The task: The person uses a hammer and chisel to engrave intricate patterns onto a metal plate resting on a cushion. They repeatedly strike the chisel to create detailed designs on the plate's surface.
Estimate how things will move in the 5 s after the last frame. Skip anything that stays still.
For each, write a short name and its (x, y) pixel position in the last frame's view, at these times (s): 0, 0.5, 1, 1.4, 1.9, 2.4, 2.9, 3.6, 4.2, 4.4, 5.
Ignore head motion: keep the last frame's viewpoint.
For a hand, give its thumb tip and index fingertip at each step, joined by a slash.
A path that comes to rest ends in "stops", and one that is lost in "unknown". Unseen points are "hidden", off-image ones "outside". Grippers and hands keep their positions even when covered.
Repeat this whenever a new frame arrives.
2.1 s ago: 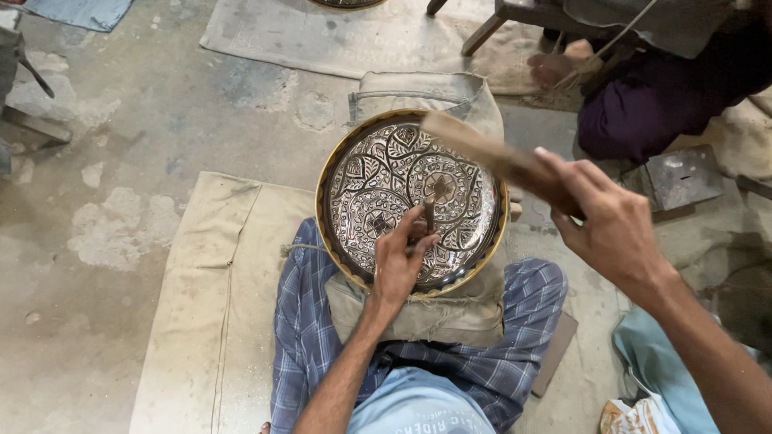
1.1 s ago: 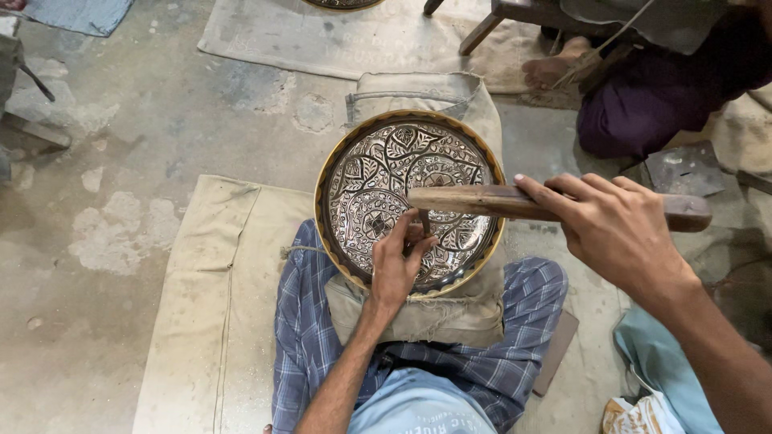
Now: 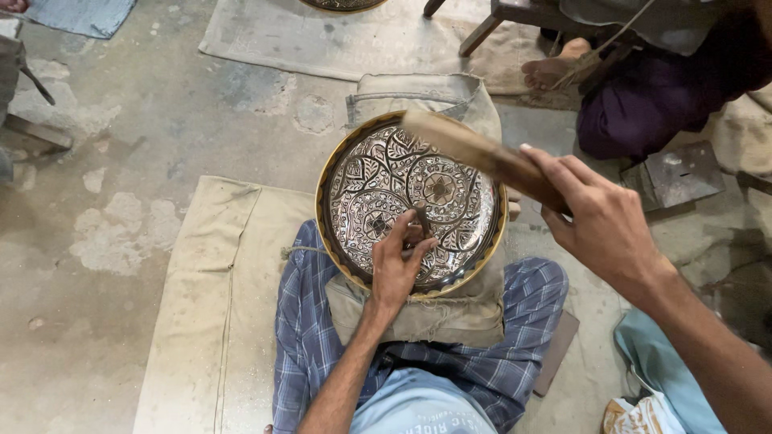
wooden mallet stick: (513, 170) (525, 182) (556, 199) (564, 214) (562, 215) (576, 207) (581, 241) (562, 229) (522, 169) (523, 189) (532, 221)
small metal chisel: (423, 223) (424, 225) (428, 226) (430, 228) (431, 224) (387, 212) (382, 199) (309, 222) (322, 242) (383, 237) (416, 227)
left hand: (432, 237)/(421, 211) (431, 236)/(423, 215) (437, 245)/(430, 217) (436, 242)/(430, 216) (436, 241)/(431, 214) (398, 222)/(387, 199) (398, 222)/(377, 187) (332, 234)/(304, 214) (331, 247)/(333, 237) (398, 241)/(386, 224) (422, 251)/(417, 210)
right hand: (549, 208)/(531, 152) (553, 212)/(531, 158) (565, 215)/(534, 171) (572, 227)/(533, 189) (568, 228)/(534, 191) (581, 255)/(600, 215) (568, 277)/(593, 236) (543, 266)/(558, 244) (509, 210)/(526, 182) (515, 238)/(530, 201) (528, 264)/(545, 223)

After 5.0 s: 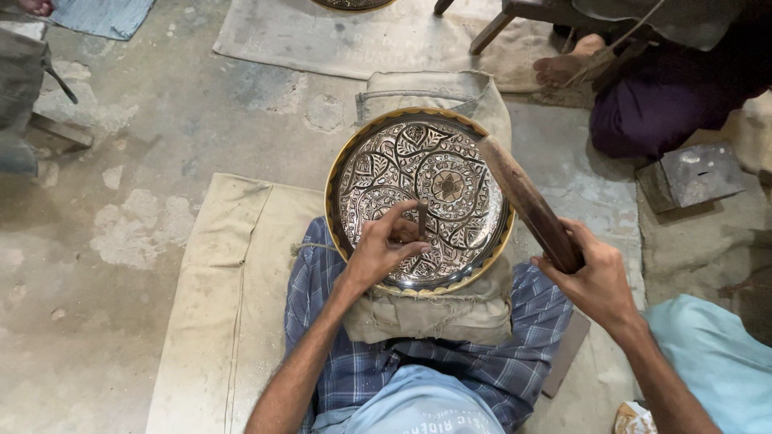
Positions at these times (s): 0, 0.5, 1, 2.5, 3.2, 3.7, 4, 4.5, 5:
wooden mallet stick: (540, 217) (536, 228) (540, 234) (548, 219) (529, 259) (581, 232) (565, 238) (576, 242) (538, 251)
small metal chisel: (422, 223) (430, 230) (433, 233) (437, 233) (440, 237) stops
left hand: (428, 247)/(423, 206) (430, 248)/(435, 218) (432, 250)/(437, 222) (432, 253)/(441, 220) stops
right hand: (535, 261)/(553, 219) (537, 261)/(542, 212) (547, 253)/(528, 212) (547, 246)/(562, 202) (540, 286)/(530, 238) (545, 271)/(566, 242) (539, 277)/(557, 240) (549, 271)/(576, 235) (543, 288)/(558, 238)

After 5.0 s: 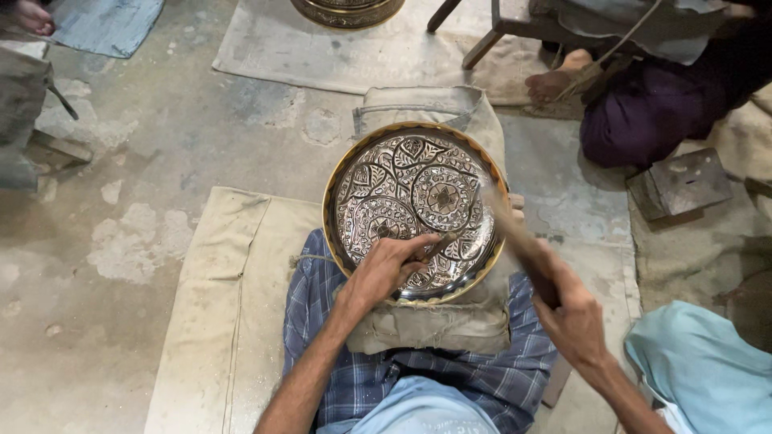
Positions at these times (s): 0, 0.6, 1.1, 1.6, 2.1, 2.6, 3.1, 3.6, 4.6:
wooden mallet stick: (531, 257) (552, 251) (522, 252) (519, 263) (517, 261) (513, 198) (486, 201) (490, 206) (519, 195)
small metal chisel: (440, 246) (433, 246) (430, 247) (425, 247) (422, 246) (411, 244) (401, 244) (395, 244) (348, 212)
left hand: (428, 268)/(440, 232) (425, 268)/(434, 234) (422, 268)/(430, 234) (418, 269)/(428, 236) (418, 270)/(422, 235) (410, 264)/(408, 232) (407, 266)/(396, 232) (403, 266)/(389, 236) (364, 208)/(345, 188)
right hand: (537, 294)/(549, 244) (537, 271)/(566, 234) (527, 284)/(536, 233) (529, 294)/(517, 243) (534, 289)/(504, 237) (515, 235)/(520, 180) (506, 227)/(484, 176) (498, 215)/(465, 188) (511, 227)/(526, 206)

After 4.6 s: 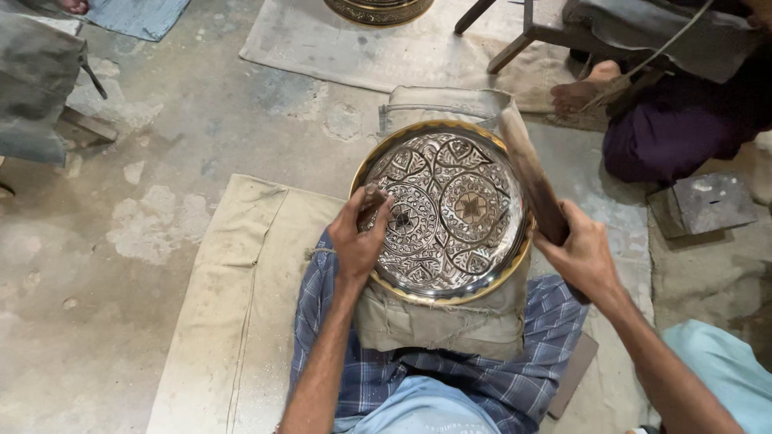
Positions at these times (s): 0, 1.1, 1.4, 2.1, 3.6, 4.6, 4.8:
wooden mallet stick: (544, 203) (504, 211) (499, 207) (486, 194) (487, 200) (518, 205) (488, 197)
small metal chisel: (373, 207) (396, 241) stops
left hand: (388, 205)/(372, 183) (412, 253)/(396, 231) (410, 255)/(396, 232) (412, 254)/(395, 233) (412, 254)/(399, 244) (416, 256)/(399, 243) (415, 256)/(395, 238)
right hand: (534, 234)/(550, 215) (530, 237)/(506, 191) (513, 228)/(491, 190) (511, 224)/(484, 170) (496, 206)/(463, 177) (513, 214)/(470, 188) (503, 208)/(467, 172)

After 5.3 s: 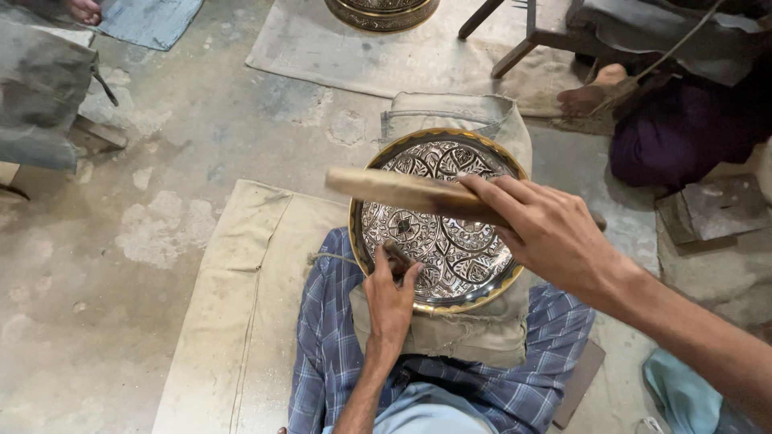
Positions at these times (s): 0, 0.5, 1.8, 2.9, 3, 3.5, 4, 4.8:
wooden mallet stick: (464, 201) (478, 210) (496, 210) (492, 213) (481, 207) (473, 203) (507, 208) (525, 210)
small metal chisel: (397, 256) (399, 256) (401, 257) (404, 258) (404, 258) (408, 256) (411, 256) (417, 251)
left hand: (419, 264)/(402, 250) (421, 264)/(400, 249) (423, 263)/(402, 245) (425, 266)/(408, 252) (425, 266)/(409, 254) (429, 266)/(412, 257) (432, 267)/(412, 249) (436, 266)/(422, 247)
right hand: (492, 225)/(468, 173) (495, 222)/(465, 186) (492, 219)/(449, 191) (504, 219)/(460, 190) (509, 220)/(474, 180) (501, 223)/(474, 175) (515, 216)/(478, 180) (531, 217)/(496, 184)

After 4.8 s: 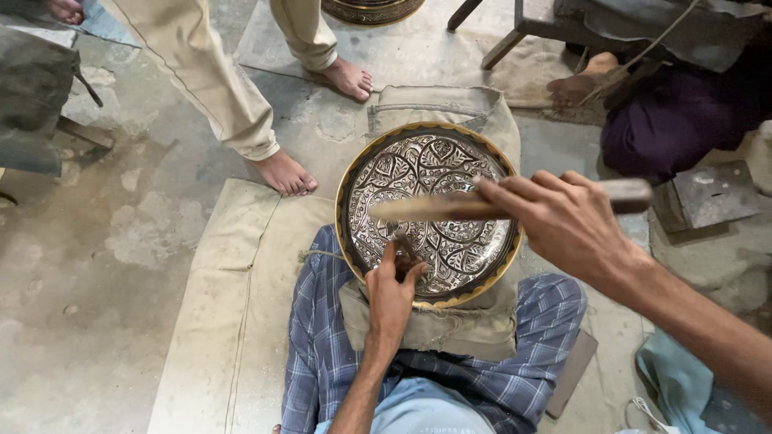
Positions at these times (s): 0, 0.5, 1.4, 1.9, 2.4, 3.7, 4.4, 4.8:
wooden mallet stick: (509, 204) (527, 210) (527, 207) (560, 239) (592, 286) (585, 254) (555, 221) (535, 201)
small metal chisel: (405, 248) (414, 248) (428, 247) (397, 254) (308, 293) (338, 218) (414, 198) (426, 205)
left hand: (425, 264)/(411, 244) (427, 265)/(412, 236) (430, 269)/(426, 241) (413, 259)/(409, 236) (315, 293)/(322, 289) (356, 216)/(351, 212) (425, 221)/(409, 186) (428, 224)/(427, 194)
right hand: (516, 211)/(480, 179) (542, 220)/(496, 190) (547, 236)/(535, 190) (572, 249)/(548, 216) (555, 293)/(570, 283) (553, 282)/(560, 277) (532, 265)/(542, 244) (523, 246)/(538, 218)

